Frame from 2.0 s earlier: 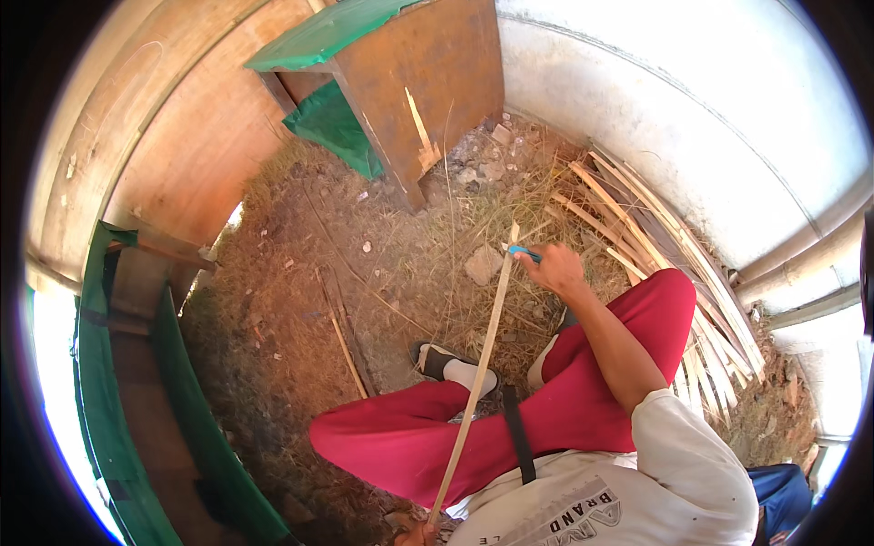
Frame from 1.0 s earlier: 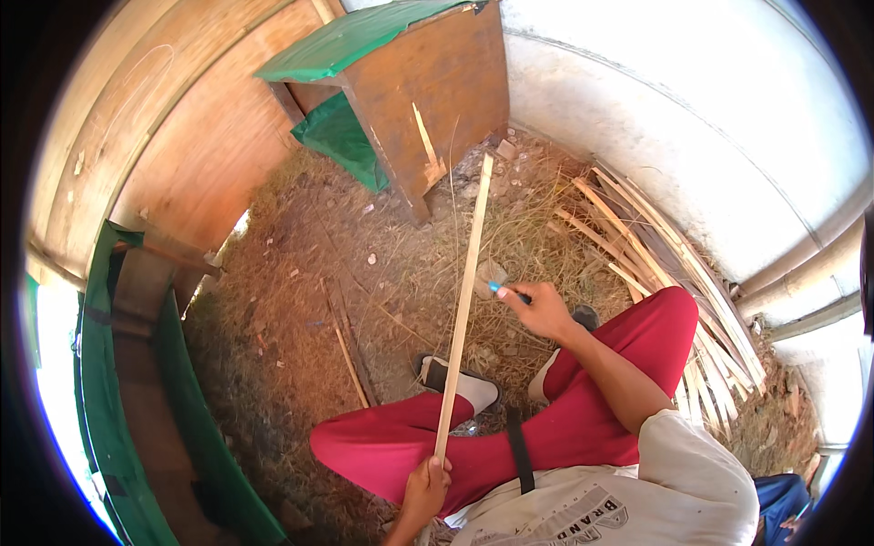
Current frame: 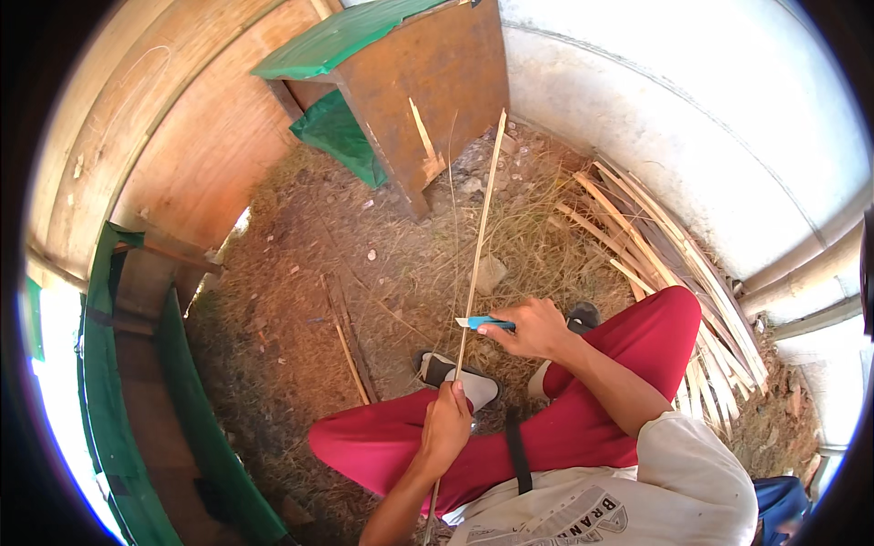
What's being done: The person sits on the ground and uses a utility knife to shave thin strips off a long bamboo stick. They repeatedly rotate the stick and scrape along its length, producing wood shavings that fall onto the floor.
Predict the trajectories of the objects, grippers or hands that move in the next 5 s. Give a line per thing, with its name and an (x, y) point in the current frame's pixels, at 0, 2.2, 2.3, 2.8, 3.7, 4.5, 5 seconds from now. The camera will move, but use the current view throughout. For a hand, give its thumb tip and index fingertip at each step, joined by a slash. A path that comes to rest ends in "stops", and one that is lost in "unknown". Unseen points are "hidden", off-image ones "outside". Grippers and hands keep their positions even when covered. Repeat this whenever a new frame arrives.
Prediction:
long bamboo strip: (464, 328) (485, 370) (485, 372) (470, 367) (451, 357) (483, 323) (463, 314)
blue utility knife: (488, 324) (527, 266) (529, 263) (515, 232) (519, 262) (509, 262) (487, 319)
left hand: (459, 382)/(459, 395) (449, 503)/(445, 506) (447, 503)/(443, 506) (436, 510)/(433, 514) (423, 459)/(442, 476) (450, 375)/(465, 392) (442, 356)/(459, 379)
right hand: (485, 333)/(493, 321) (524, 267)/(533, 266) (525, 264)/(534, 263) (507, 238)/(518, 234) (501, 272)/(527, 292) (506, 274)/(506, 281) (483, 329)/(495, 317)

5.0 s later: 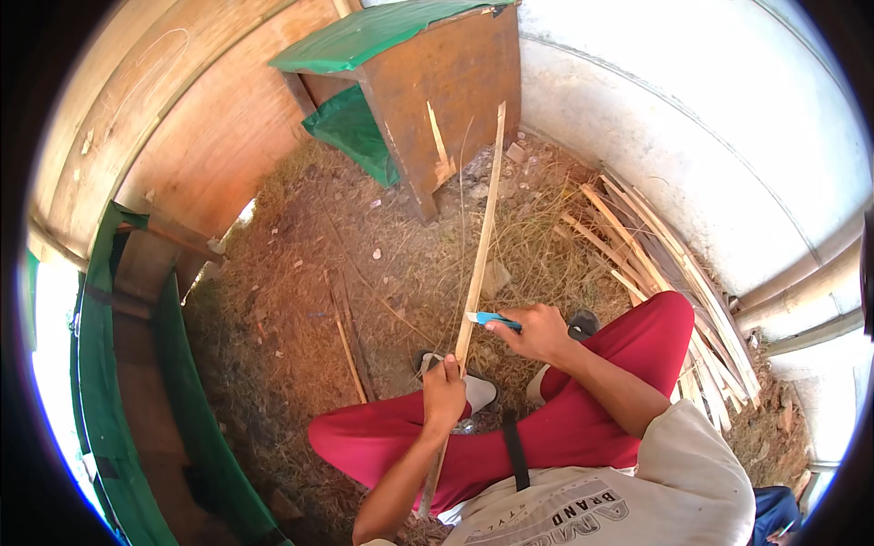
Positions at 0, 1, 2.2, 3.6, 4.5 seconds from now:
long bamboo strip: (470, 314) (481, 355) (480, 414) (445, 324) (471, 312)
blue utility knife: (494, 319) (523, 273) (549, 265) (515, 287) (497, 310)
left hand: (448, 354)/(463, 378) (438, 449)/(449, 475) (423, 525)/(413, 513) (410, 430)/(426, 451) (452, 352)/(467, 373)
right hand: (490, 329)/(501, 318) (518, 278)/(529, 276) (546, 268)/(561, 278) (506, 290)/(510, 291) (494, 315)/(502, 307)

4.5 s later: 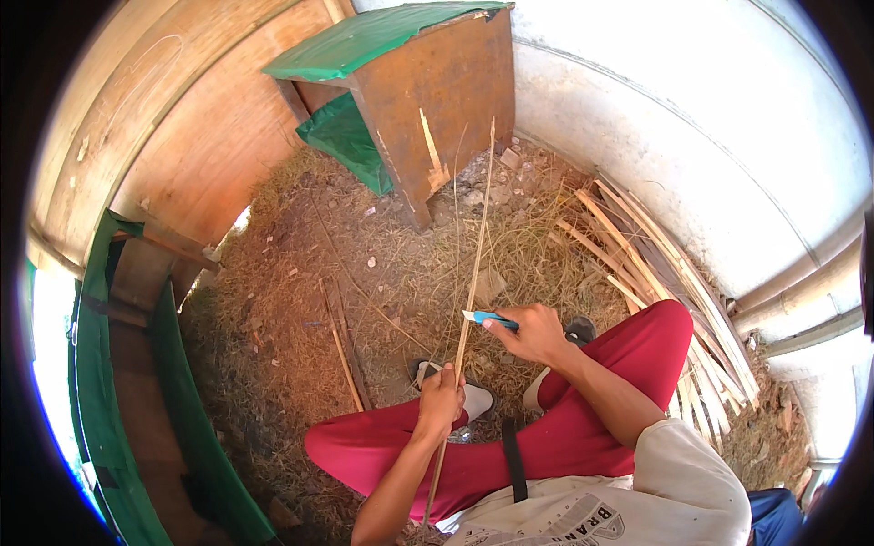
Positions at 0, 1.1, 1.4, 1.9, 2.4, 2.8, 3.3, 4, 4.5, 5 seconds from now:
long bamboo strip: (466, 322) (471, 306) (475, 308) (481, 312) (477, 324) (476, 340) (484, 371) (483, 388) hidden hidden
blue utility knife: (492, 319) (500, 309) (500, 308) (500, 311) (496, 314) (501, 307) (524, 282) (534, 274) (527, 266) (521, 266)
left hand: (447, 363)/(462, 383) (448, 365)/(454, 381) (471, 380)/(462, 375) (470, 380)/(464, 376) (471, 388)/(467, 384) (467, 407)/(463, 403) (464, 453)/(459, 447) (438, 508)/(430, 495) unknown
right hand: (489, 325)/(497, 317) (494, 313)/(503, 311) (495, 313)/(504, 311) (491, 317)/(500, 313) (490, 321)/(501, 311) (492, 313)/(504, 306) (511, 293)/(522, 290) (522, 276)/(533, 277) (519, 266)/(537, 269) (511, 270)/(533, 273)

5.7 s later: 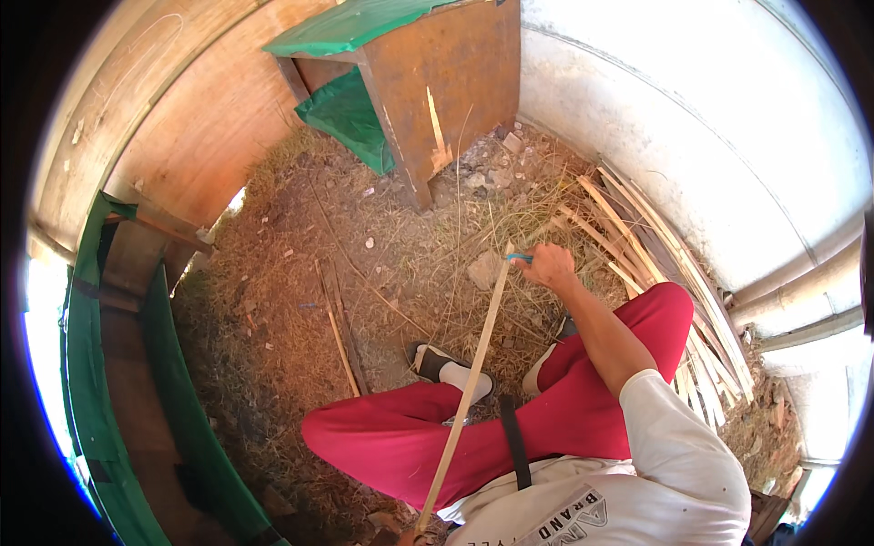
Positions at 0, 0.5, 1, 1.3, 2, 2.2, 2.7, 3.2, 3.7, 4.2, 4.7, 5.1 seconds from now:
long bamboo strip: hidden hidden (446, 372) (432, 368) (426, 354) (427, 330) (436, 272) (450, 283) (434, 302) (435, 316) (441, 341) (454, 315)
blue utility knife: (520, 257) (521, 260) (527, 239) (518, 235) (535, 226) (569, 235) (597, 236) (565, 245) (588, 233) (527, 272) (520, 284) (534, 269)
right hand: (512, 261)/(525, 257) (522, 261)/(534, 258) (521, 244)/(533, 236) (514, 244)/(526, 227) (516, 239)/(533, 223) (535, 251)/(538, 243) (572, 240)/(571, 231) (538, 251)/(555, 228) (554, 239)/(559, 247) (526, 275)/(521, 249) (523, 286)/(517, 268) (534, 275)/(532, 260)

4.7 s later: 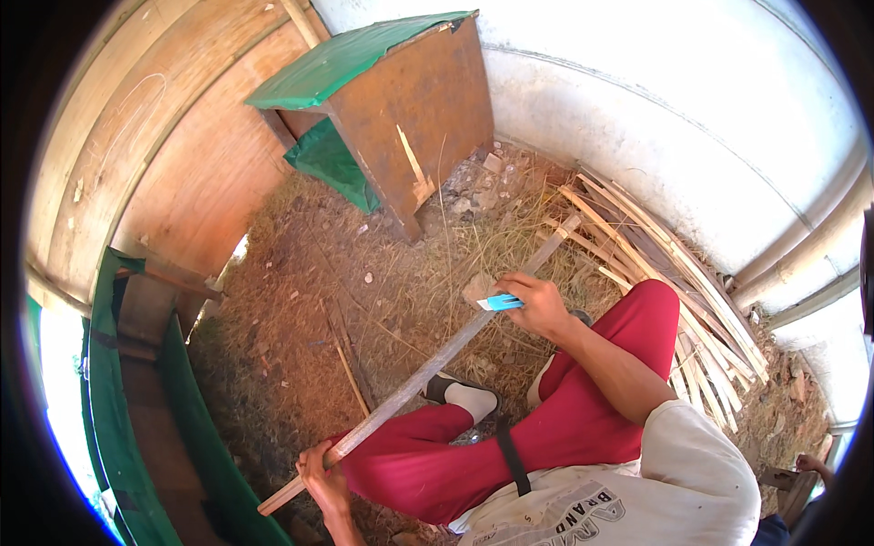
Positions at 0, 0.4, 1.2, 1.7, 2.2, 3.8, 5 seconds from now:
long bamboo strip: (434, 364) (445, 339) (438, 321) (429, 366) (448, 381) (434, 440) (445, 431)
blue utility knife: (504, 303) (516, 286) (531, 274) (488, 320) (526, 258) (500, 287) (489, 305)
left hand: (337, 462)/(328, 447) (314, 454)/(310, 458) (362, 470)/(347, 454) (447, 384)/(411, 353) (453, 404)/(442, 416) (427, 467)/(437, 493) (440, 465)/(455, 485)
right hand: (508, 304)/(499, 288) (517, 292)/(513, 278) (523, 277)/(522, 263) (486, 322)/(482, 307) (521, 270)/(524, 254) (492, 287)/(502, 291) (481, 303)/(487, 299)

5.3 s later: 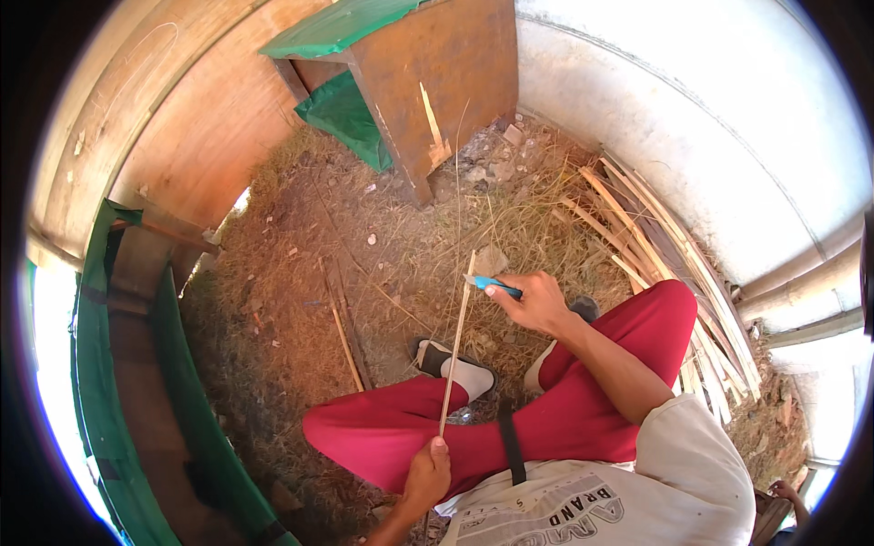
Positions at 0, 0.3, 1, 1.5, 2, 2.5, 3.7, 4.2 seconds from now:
long bamboo strip: (445, 407) (448, 408) (442, 416) (449, 414) (430, 419) (437, 404) (457, 412) (452, 411)
blue utility knife: (494, 285) (493, 288) (507, 275) (496, 297) (509, 269) (516, 278) (496, 294) (497, 293)
left hand: (437, 439)/(445, 458) (446, 442)/(444, 452) (436, 451)/(440, 469) (448, 443)/(447, 454) (431, 457)/(429, 465) (440, 443)/(424, 449) (439, 444)/(450, 475) (432, 439)/(443, 470)
right hand: (488, 291)/(492, 284) (488, 296)/(494, 287) (499, 278)/(506, 272) (489, 303)/(496, 293) (505, 266)/(510, 264) (507, 277)/(506, 277) (497, 294)/(508, 286) (493, 297)/(496, 291)

